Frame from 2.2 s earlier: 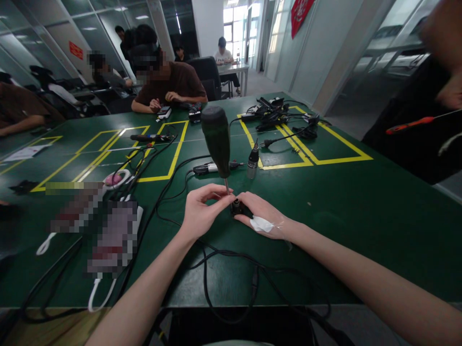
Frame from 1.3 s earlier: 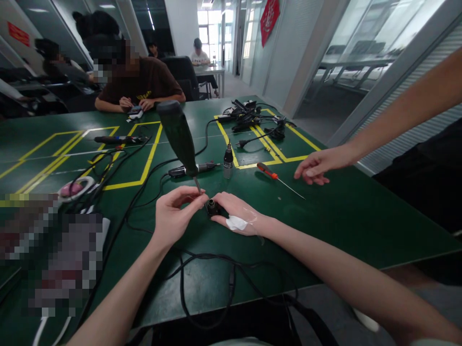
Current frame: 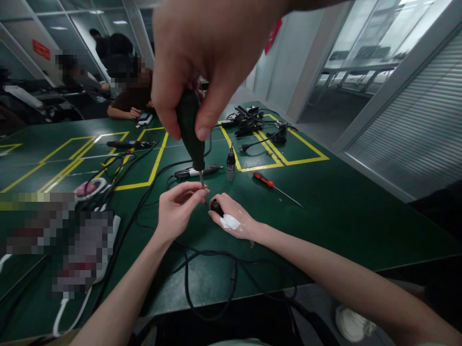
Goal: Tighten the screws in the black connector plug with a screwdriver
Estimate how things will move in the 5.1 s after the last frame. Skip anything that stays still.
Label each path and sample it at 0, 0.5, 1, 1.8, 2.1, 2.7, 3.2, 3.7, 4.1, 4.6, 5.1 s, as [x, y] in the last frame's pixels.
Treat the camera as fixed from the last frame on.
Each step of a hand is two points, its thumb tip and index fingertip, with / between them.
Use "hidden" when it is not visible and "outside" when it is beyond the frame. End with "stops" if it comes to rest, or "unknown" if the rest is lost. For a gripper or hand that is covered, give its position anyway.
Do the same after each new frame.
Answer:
large dark green screwdriver: [193, 139] hidden hidden hidden hidden [316, 99] stops
orange and black screwdriver: [270, 184] [270, 184] [267, 180] [153, 199] [154, 176] [176, 179] [182, 178] [184, 178] [186, 178] [185, 179] [189, 180]
left hand: [207, 191]/[205, 189] [240, 182]/[241, 184] [260, 182]/[263, 181] [151, 204]/[136, 189] [145, 152]/[153, 156] [170, 168]/[179, 176] [174, 163]/[183, 179] [177, 166]/[187, 179] [180, 165]/[189, 179] [178, 165]/[186, 179] [184, 167]/[191, 181]
right hand: [208, 213]/[210, 211] [207, 218]/[207, 205] [210, 218]/[204, 205] [214, 217]/[212, 209] stops

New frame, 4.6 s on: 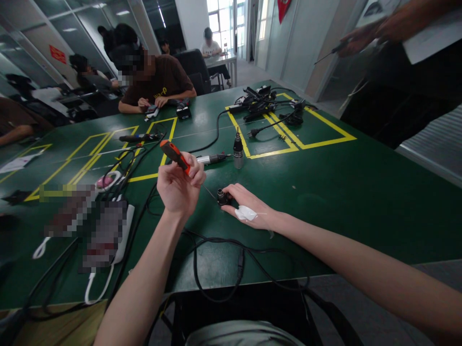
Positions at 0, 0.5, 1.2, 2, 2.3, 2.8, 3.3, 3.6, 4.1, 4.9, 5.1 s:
orange and black screwdriver: [185, 167] [189, 168] [190, 169] [202, 166] [201, 168] [206, 171] [206, 169] [213, 176] [198, 171] [202, 171] [203, 171]
left hand: [179, 153]/[188, 168] [185, 155]/[193, 170] [189, 161]/[195, 169] [217, 179]/[216, 176] [217, 182]/[217, 181] [220, 188]/[215, 187] [220, 190]/[213, 186] [222, 192]/[212, 188] [212, 189]/[210, 189] [215, 186]/[215, 186] [215, 186]/[214, 186]

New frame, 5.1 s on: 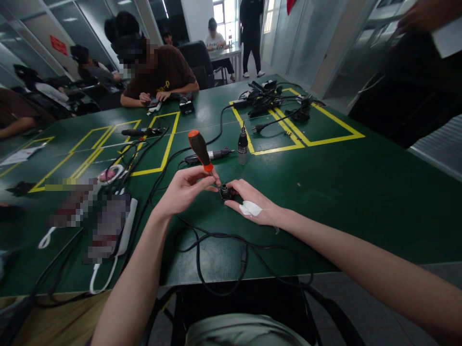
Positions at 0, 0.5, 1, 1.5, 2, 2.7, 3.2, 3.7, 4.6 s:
orange and black screwdriver: [207, 165] [207, 168] [208, 164] [211, 163] [208, 159] [197, 156] [201, 161] [199, 159] [203, 162]
left hand: [220, 181]/[219, 180] [221, 183]/[219, 184] [221, 183]/[217, 180] [222, 181]/[217, 175] [219, 169]/[215, 158] [206, 161]/[203, 157] [212, 165]/[210, 160] [209, 165]/[208, 159] [212, 168]/[211, 161]

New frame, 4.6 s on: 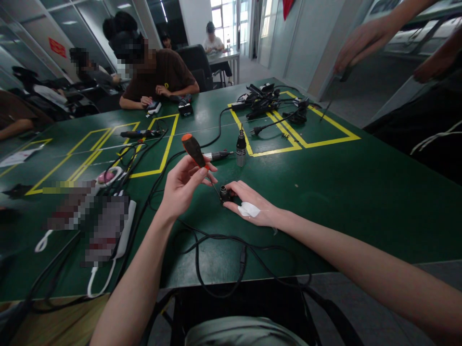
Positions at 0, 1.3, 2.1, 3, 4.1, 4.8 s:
orange and black screwdriver: [202, 164] [216, 163] [212, 164] [191, 156] [204, 162] [200, 160]
left hand: [211, 170]/[210, 163] [234, 174]/[217, 163] [228, 174]/[206, 168] [205, 158]/[182, 129] [211, 158]/[207, 146] [208, 154]/[202, 142]

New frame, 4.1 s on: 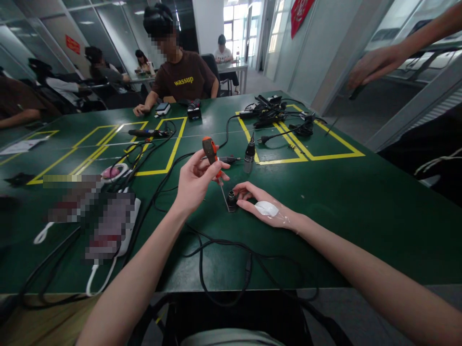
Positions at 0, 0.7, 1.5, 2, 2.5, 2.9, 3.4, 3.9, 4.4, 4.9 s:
orange and black screwdriver: [215, 165] [211, 163] [215, 164] [218, 166] [224, 166] [221, 169] [225, 168] [228, 168] [225, 169] [223, 169]
left hand: [224, 163]/[218, 151] [222, 158]/[214, 146] [228, 164]/[216, 149] [232, 169]/[221, 153] [238, 175]/[213, 135] [235, 178]/[220, 142] [233, 179]/[222, 138] [236, 178]/[229, 137] [234, 176]/[226, 136] [235, 179]/[224, 139]
right hand: [234, 203]/[230, 194] [232, 215]/[226, 202] [235, 210]/[231, 199] [235, 210]/[231, 200] [235, 210]/[231, 199] [233, 211]/[231, 200] stops

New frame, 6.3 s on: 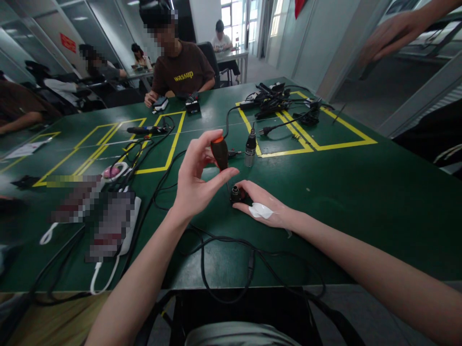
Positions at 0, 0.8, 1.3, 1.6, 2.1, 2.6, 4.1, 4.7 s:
left hand: [238, 176]/[221, 132] [231, 171]/[216, 126] [231, 171]/[214, 127] [235, 175]/[213, 129] [232, 173]/[212, 132] [234, 176]/[213, 133] [233, 175]/[209, 134] [230, 173]/[210, 136]

